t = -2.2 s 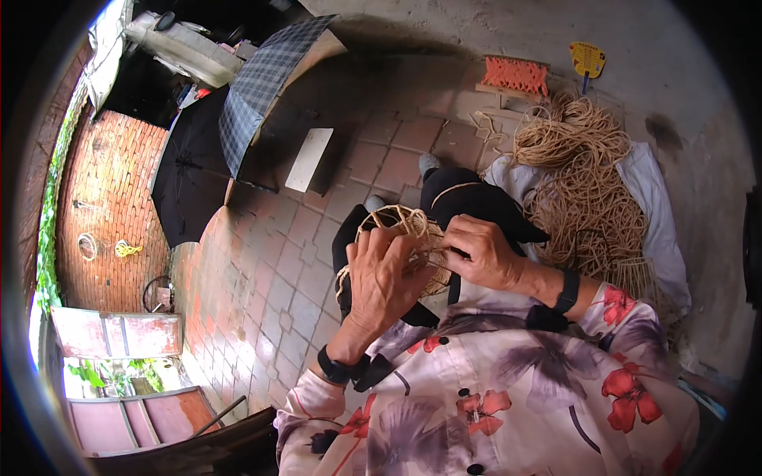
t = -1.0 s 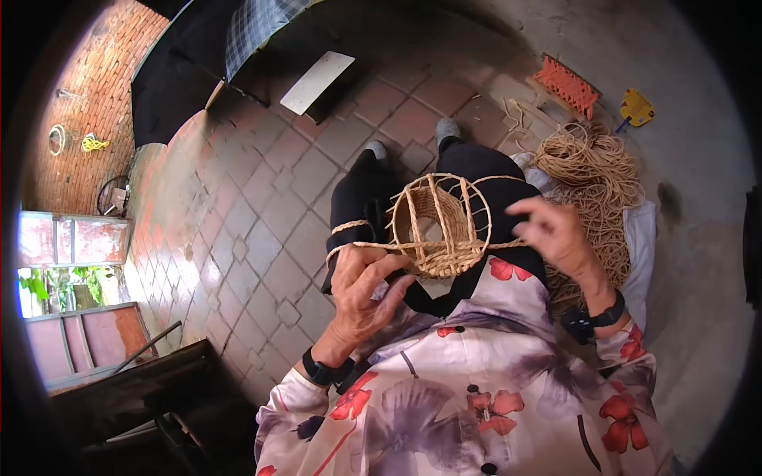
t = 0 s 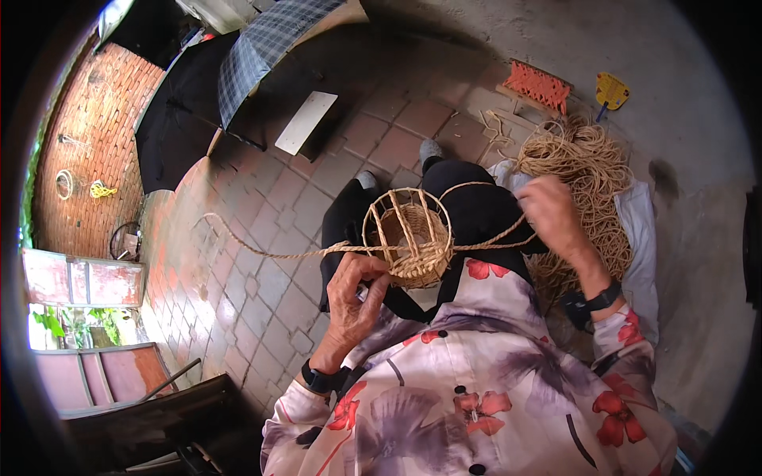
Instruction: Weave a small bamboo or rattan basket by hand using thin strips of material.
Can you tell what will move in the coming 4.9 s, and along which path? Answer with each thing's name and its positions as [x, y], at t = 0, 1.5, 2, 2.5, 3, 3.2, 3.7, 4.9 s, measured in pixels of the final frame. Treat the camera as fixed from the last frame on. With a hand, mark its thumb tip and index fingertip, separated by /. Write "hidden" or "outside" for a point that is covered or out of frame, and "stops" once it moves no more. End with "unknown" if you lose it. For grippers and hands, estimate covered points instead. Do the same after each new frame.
long tan weaving strand: [506, 233] [457, 245] [463, 245] [424, 205] [451, 207] [455, 212] [458, 214] [459, 255]
left hand: [387, 278]/[384, 269] [430, 271]/[420, 245] [429, 272]/[421, 248] [431, 264]/[425, 239] [431, 256]/[425, 240] [417, 258]/[426, 248] [418, 240]/[427, 248] [442, 257]/[449, 243]
right hand: [529, 209]/[527, 201] [463, 254]/[468, 248] [473, 262]/[472, 231] [434, 210]/[436, 202] [456, 238]/[460, 225] [444, 257]/[451, 241] [443, 257]/[447, 242] [470, 263]/[471, 251]

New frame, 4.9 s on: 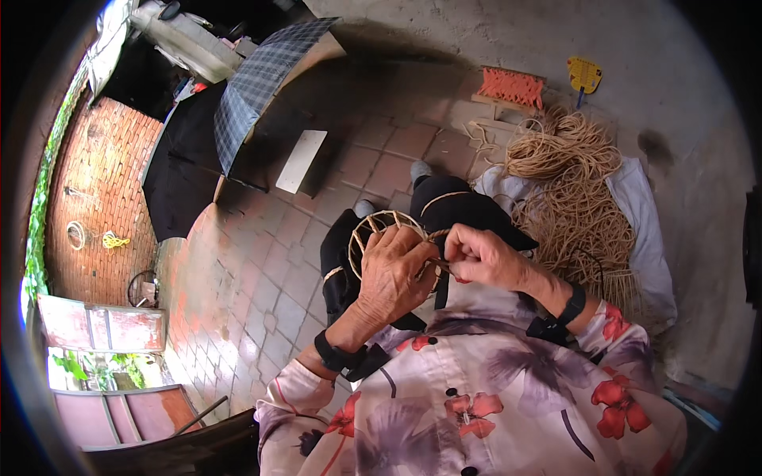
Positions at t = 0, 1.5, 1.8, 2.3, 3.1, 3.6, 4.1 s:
small round woven basket: [395, 255] [399, 257] [402, 255] [398, 256] [396, 258] [381, 266] [398, 257]
long tan weaving strand: [442, 263] [435, 200] [429, 201] [418, 230] [368, 248] [329, 277] [373, 241]
left hand: [426, 267]/[430, 254] [405, 229]/[398, 222] [408, 223]/[400, 220] [399, 237]/[408, 216] [368, 265]/[366, 256] [293, 277]/[290, 261] [360, 264]/[355, 232]
right hand: [454, 269]/[454, 258] [604, 228]/[610, 229] [453, 251]/[446, 238] [427, 255]/[427, 254] [398, 246]/[385, 238] [361, 271]/[357, 266] [392, 252]/[395, 248]

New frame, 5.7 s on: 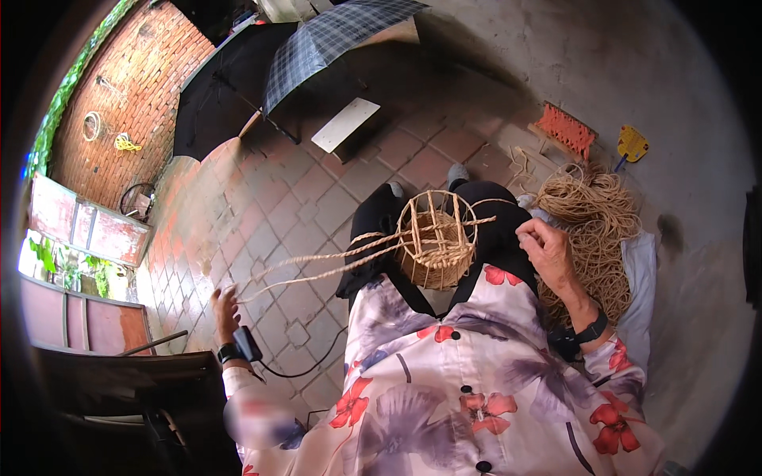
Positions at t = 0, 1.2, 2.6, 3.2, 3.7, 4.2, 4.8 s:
long tan weaving strand: [321, 264] [326, 292] [348, 286] [413, 242] [454, 226] [493, 169] [389, 271]
left hand: [237, 293]/[231, 286] [408, 271]/[403, 268] [416, 263]/[420, 247] [406, 248]/[407, 236] [445, 258]/[435, 245] [362, 246]/[369, 261] [339, 290]/[344, 299]
right hand: [522, 236]/[521, 233] [443, 272]/[439, 240] [431, 235]/[423, 226] [425, 242]/[417, 235] [479, 213]/[467, 189] [600, 63]/[616, 63] [426, 240]/[438, 233]

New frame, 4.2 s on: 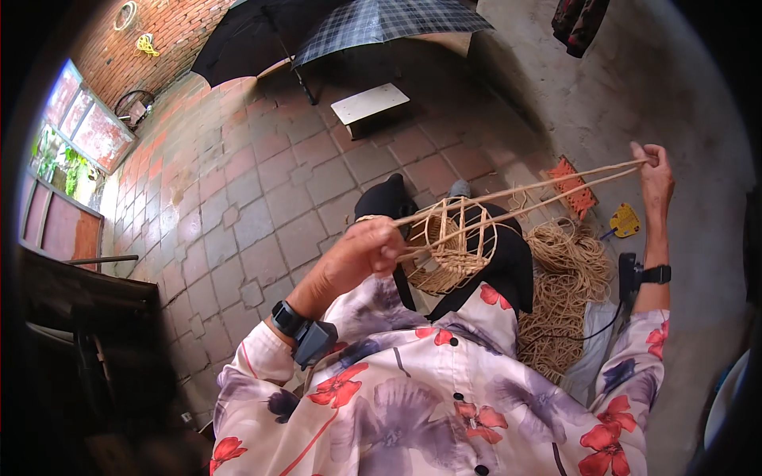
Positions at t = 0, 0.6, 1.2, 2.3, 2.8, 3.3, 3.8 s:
long tan weaving strand: [524, 199] [377, 259] [422, 252] [419, 257] [403, 229] [448, 236] [478, 247]
left hand: [384, 225]/[383, 243] [320, 262]/[322, 274] [408, 258]/[414, 249] [417, 264]/[424, 254] [426, 241]/[430, 228] [443, 243]/[437, 238] [431, 234]/[426, 241]
right hand: [638, 147]/[650, 152] [444, 241]/[456, 238] [434, 250]/[443, 239] [432, 253]/[423, 232] [427, 250]/[422, 241] [458, 241]/[454, 235] [490, 248]/[491, 244]

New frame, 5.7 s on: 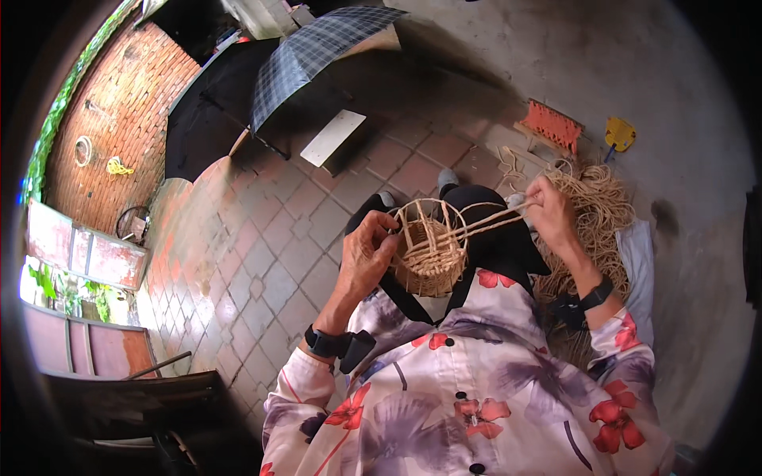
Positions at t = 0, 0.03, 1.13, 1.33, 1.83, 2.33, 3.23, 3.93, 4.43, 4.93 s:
long tan weaving strand: [491, 221] [493, 222] [464, 225] [461, 246] [500, 236] [508, 231] [500, 261] [479, 246] [444, 213] [451, 209]
left hand: [392, 238]/[390, 226] [392, 238]/[390, 225] [433, 240]/[443, 233] [437, 241]/[453, 223] [373, 227]/[374, 211] [370, 252]/[373, 243] [420, 276]/[407, 243] [451, 271]/[439, 249] [447, 268]/[452, 240] [448, 266]/[451, 240]
right hand: [521, 203]/[521, 194] [522, 205]/[523, 200] [472, 230]/[474, 223] [466, 252]/[465, 244] [543, 226]/[544, 225] [558, 229]/[554, 234] [590, 237]/[593, 230] [495, 250]/[492, 250] [451, 211]/[450, 209] [454, 208]/[459, 201]

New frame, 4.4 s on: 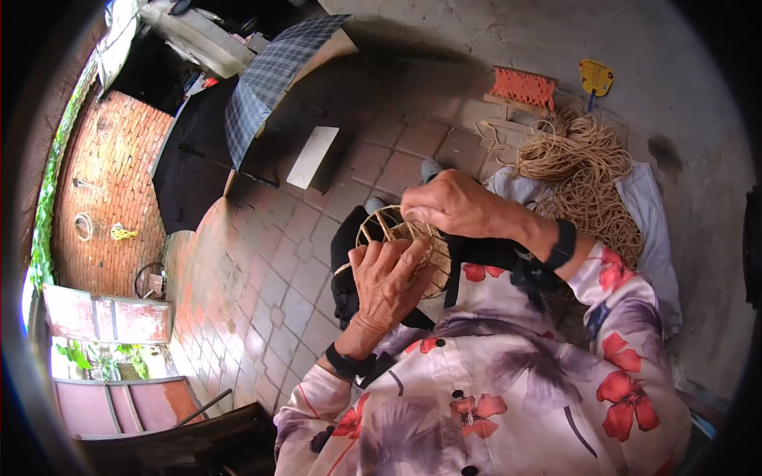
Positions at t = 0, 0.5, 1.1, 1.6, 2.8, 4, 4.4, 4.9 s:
small round woven basket: [404, 250] [403, 251] [403, 252] [403, 253] [404, 256] [392, 261] [405, 256] [404, 253]
long tan weaving strand: [408, 219] [415, 213] [440, 209] [457, 241] [428, 224] [394, 229] [395, 220] [339, 270]
left hand: [429, 270]/[425, 243] [428, 269]/[425, 243] [426, 266]/[421, 246] [436, 251]/[435, 238] [412, 211]/[409, 196] [358, 256]/[354, 230] [381, 262]/[387, 215] [307, 277]/[297, 258]
right hand: [415, 215]/[414, 212] [419, 210]/[421, 203] [445, 253]/[447, 243] [489, 247]/[488, 258] [436, 262]/[432, 235] [408, 232]/[415, 235] [400, 243]/[404, 237] [463, 205]/[461, 198]

